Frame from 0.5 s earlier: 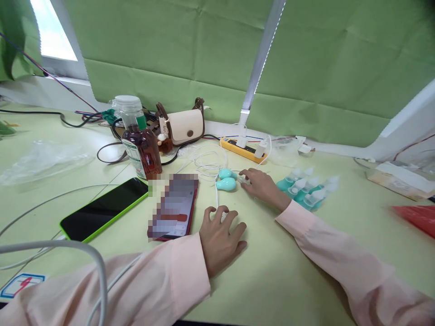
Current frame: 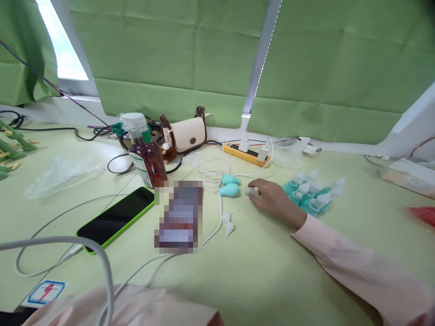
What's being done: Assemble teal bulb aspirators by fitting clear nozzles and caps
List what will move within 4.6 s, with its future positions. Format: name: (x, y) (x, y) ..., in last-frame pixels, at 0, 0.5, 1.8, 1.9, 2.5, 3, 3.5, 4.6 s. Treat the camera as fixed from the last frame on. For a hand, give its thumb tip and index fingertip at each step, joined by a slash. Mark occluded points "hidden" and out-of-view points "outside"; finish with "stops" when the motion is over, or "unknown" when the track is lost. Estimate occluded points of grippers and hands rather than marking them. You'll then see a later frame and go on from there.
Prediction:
clear plastic nozzle: (251, 191) (254, 227) (242, 235) (242, 233) (246, 242) (249, 234) (256, 240) (254, 239)
right hand: (252, 195)/(249, 189) (257, 233)/(250, 223) (261, 214)/(252, 209) (263, 213)/(254, 208) (269, 212)/(260, 203) (264, 208)/(259, 205) (263, 212)/(260, 213) (270, 251)/(267, 256)

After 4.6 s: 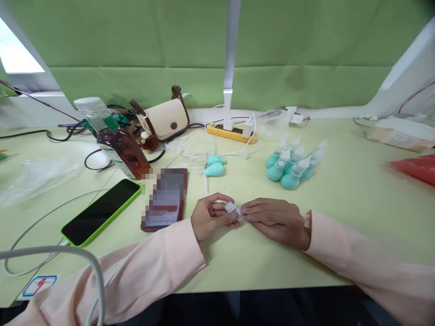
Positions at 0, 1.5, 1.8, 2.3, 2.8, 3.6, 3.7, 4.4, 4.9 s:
clear plastic nozzle: (234, 211) (235, 215) (235, 215) (234, 219) (234, 217) (234, 218) (230, 217) (226, 216) (231, 212)
left hand: (243, 216)/(233, 205) (242, 226)/(240, 206) (242, 227)/(239, 207) (241, 230)/(237, 215) (243, 225)/(235, 210) (244, 228)/(234, 208) (241, 224)/(231, 205) (235, 220)/(223, 210) (235, 218)/(236, 208)
right hand: (248, 219)/(244, 224) (241, 226)/(237, 213) (242, 226)/(236, 214) (243, 229)/(237, 218) (240, 227)/(235, 215) (241, 226)/(233, 214) (242, 229)/(233, 215) (226, 192)/(220, 165) (223, 180)/(218, 169)

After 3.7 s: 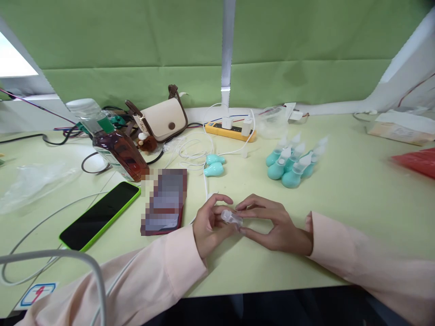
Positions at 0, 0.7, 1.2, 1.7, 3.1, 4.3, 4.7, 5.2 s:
teal rubber bulb: (215, 169) (215, 169) (215, 172) (253, 187) (263, 221) stops
clear plastic nozzle: (232, 218) (227, 217) (232, 213) (226, 205) (235, 217) (237, 225) (241, 226) (244, 228)
left hand: (243, 225)/(232, 206) (237, 222)/(224, 211) (237, 220)/(237, 209) (232, 207)/(227, 201) (242, 220)/(238, 215) (243, 231)/(243, 223) (241, 233)/(253, 227) (243, 238)/(250, 227)
right hand: (244, 231)/(234, 217) (227, 192)/(220, 165) (223, 180)/(218, 170) (254, 196)/(253, 180) (256, 230)/(251, 217) (253, 235)/(246, 213) (252, 234)/(243, 218) (254, 236)/(248, 226)

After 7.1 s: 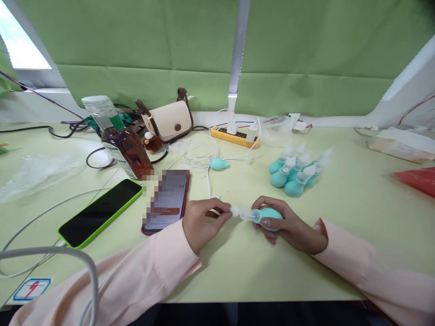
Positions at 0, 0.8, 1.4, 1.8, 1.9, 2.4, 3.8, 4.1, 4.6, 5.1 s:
teal rubber bulb: (269, 217) (272, 218) (275, 224) (276, 223) (275, 222) (271, 219) (275, 222) (273, 221) (273, 226) (276, 228)
clear plastic nozzle: (249, 216) (250, 217) (248, 218) (248, 220) (248, 220) (249, 222) (250, 229) (249, 224) (248, 221) (250, 221)
white pointed cap: (235, 211) (236, 214) (236, 216) (236, 219) (237, 219) (238, 223) (240, 230) (239, 224) (238, 219) (238, 219)
left hand: (230, 213)/(232, 214) (240, 222)/(234, 210) (240, 218)/(236, 212) (241, 225)/(236, 215) (241, 227)/(236, 216) (241, 231)/(241, 229) (244, 234)/(243, 235) (242, 230)/(244, 227) (242, 230)/(239, 221) (242, 226)/(241, 217)
right hand: (259, 222)/(256, 214) (258, 226)/(257, 215) (258, 229)/(260, 216) (258, 230)/(260, 218) (258, 230)/(259, 218) (256, 223)/(257, 220) (258, 234)/(262, 225) (257, 232)/(262, 223) (256, 233)/(258, 220) (261, 230)/(256, 226)

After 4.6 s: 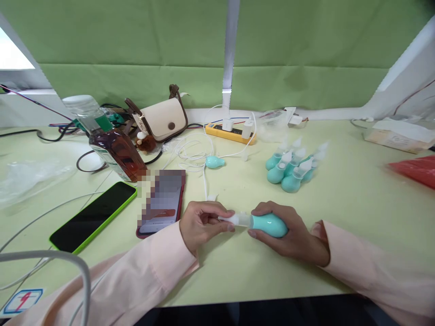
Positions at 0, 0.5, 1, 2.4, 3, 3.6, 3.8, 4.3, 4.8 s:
teal rubber bulb: (270, 225) (272, 226) (269, 229) (262, 187) (259, 184) stops
clear plastic nozzle: (244, 220) (246, 220) (244, 224) (271, 177) (266, 174) stops
white pointed cap: (234, 219) (234, 219) (233, 224) (279, 169) (269, 168) stops
left hand: (238, 230)/(235, 220) (237, 227)/(237, 216) (239, 231)/(241, 227) (224, 217)/(233, 219) (211, 205)/(219, 202) (215, 207)/(221, 203) (218, 210)/(223, 202) (226, 211)/(227, 204) (228, 212)/(231, 208)
right hand: (252, 232)/(255, 219) (258, 229)/(252, 226) (253, 236)/(253, 225) (265, 183)/(276, 169) (267, 181)/(276, 166) (257, 193)/(248, 188) (248, 193)/(238, 196) (233, 205)/(232, 200) (232, 207)/(228, 201)

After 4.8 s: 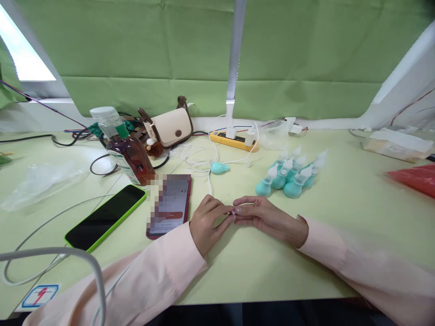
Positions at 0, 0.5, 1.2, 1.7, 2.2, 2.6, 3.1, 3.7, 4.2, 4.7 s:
clear plastic nozzle: (247, 162) (247, 162) (248, 162) (248, 161) (245, 156) (242, 150) (229, 200) (222, 207) (231, 223) (231, 223)
left hand: (234, 214)/(237, 211) (231, 216)/(235, 213) (233, 223)/(233, 224) (231, 223)/(232, 223) (228, 223)/(232, 223) (229, 222)/(231, 223) (226, 217)/(232, 213) (227, 211)/(228, 203) (236, 226)/(239, 218) (235, 226)/(239, 218)
right hand: (238, 209)/(234, 204) (250, 186)/(244, 174) (247, 162)/(248, 160) (248, 163)/(248, 163) unknown

